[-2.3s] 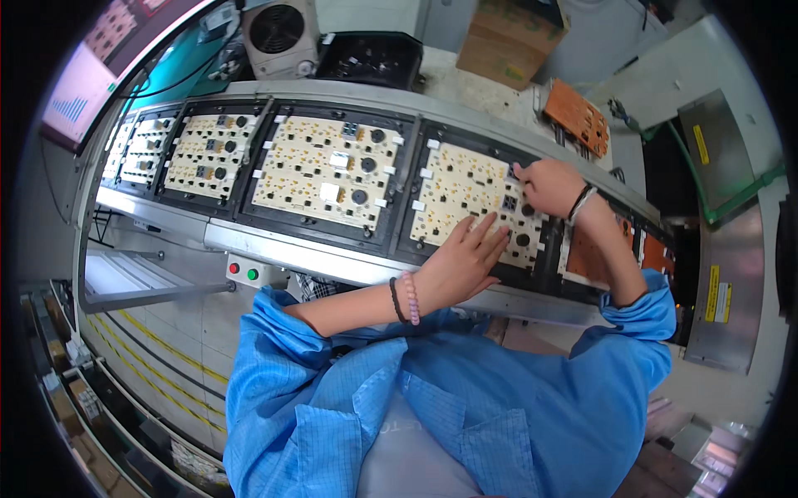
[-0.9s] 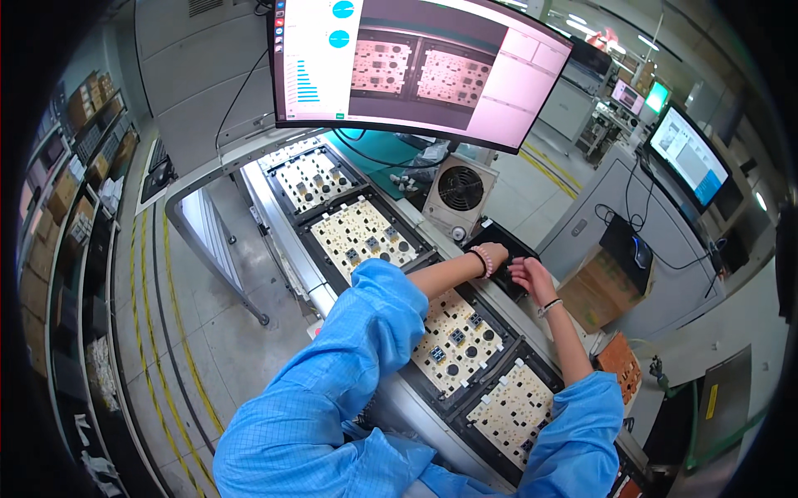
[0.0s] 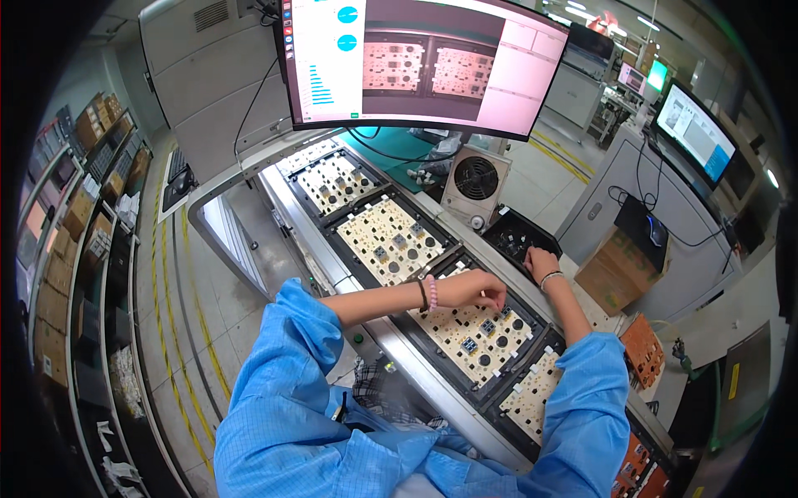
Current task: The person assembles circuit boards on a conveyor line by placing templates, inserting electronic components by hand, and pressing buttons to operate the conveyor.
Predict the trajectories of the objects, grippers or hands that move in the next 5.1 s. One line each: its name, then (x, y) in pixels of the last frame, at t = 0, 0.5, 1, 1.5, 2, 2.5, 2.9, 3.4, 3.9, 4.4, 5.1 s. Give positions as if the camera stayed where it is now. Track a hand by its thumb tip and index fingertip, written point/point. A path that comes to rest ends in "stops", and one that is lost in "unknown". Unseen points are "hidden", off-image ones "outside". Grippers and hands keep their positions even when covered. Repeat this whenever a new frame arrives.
orange perforated template plate: (642, 350) (642, 350) (642, 350) (642, 350) (642, 350) (642, 350) (642, 350) (642, 350) (642, 350) (625, 325) (596, 394)
left hand: (497, 307)/(498, 303) (531, 352)/(533, 345) (575, 414)/(578, 410) (577, 423)/(579, 419) (572, 421)/(578, 425) (572, 423)/(575, 425) (576, 429)/(583, 430) outside outside outside (529, 425)/(558, 423)
right hand: (527, 263)/(530, 261) (578, 359)/(571, 352) (563, 449)/(570, 441) (555, 451)/(570, 437) (592, 455)/(597, 440) (601, 445)/(599, 439) (602, 425)/(607, 412) (591, 414)/(603, 391) (591, 411)/(605, 388) (619, 350)/(629, 332) (623, 378)/(618, 373)

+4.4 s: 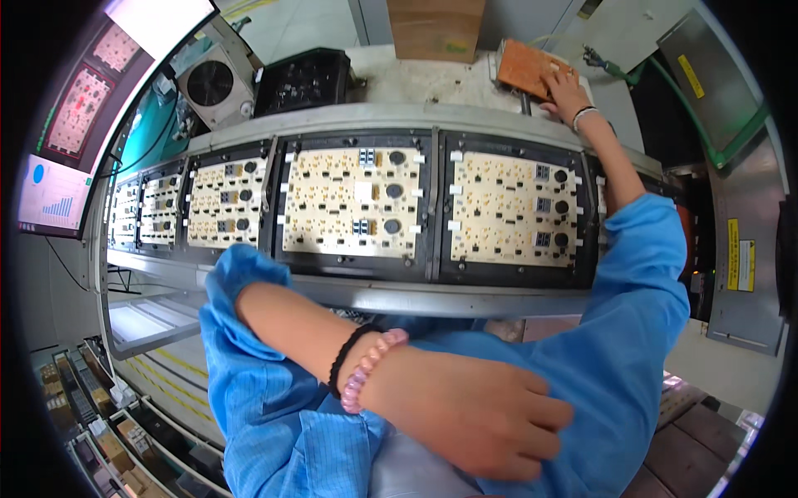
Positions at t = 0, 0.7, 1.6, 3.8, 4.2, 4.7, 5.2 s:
orange perforated template plate: (534, 70) (547, 184) (522, 207) stops
left hand: (495, 461)/(514, 446) (500, 259)/(532, 236) (486, 297)/(512, 242) (313, 207)/(292, 169) (310, 240)/(291, 195) (328, 249)/(315, 208) (383, 266)/(376, 222)
right hand: (548, 99)/(545, 75) (576, 134)/(564, 130) (566, 177)/(551, 147) (460, 180)/(432, 160) (463, 227)/(427, 204) (431, 216)/(402, 192) (402, 173)/(393, 154)

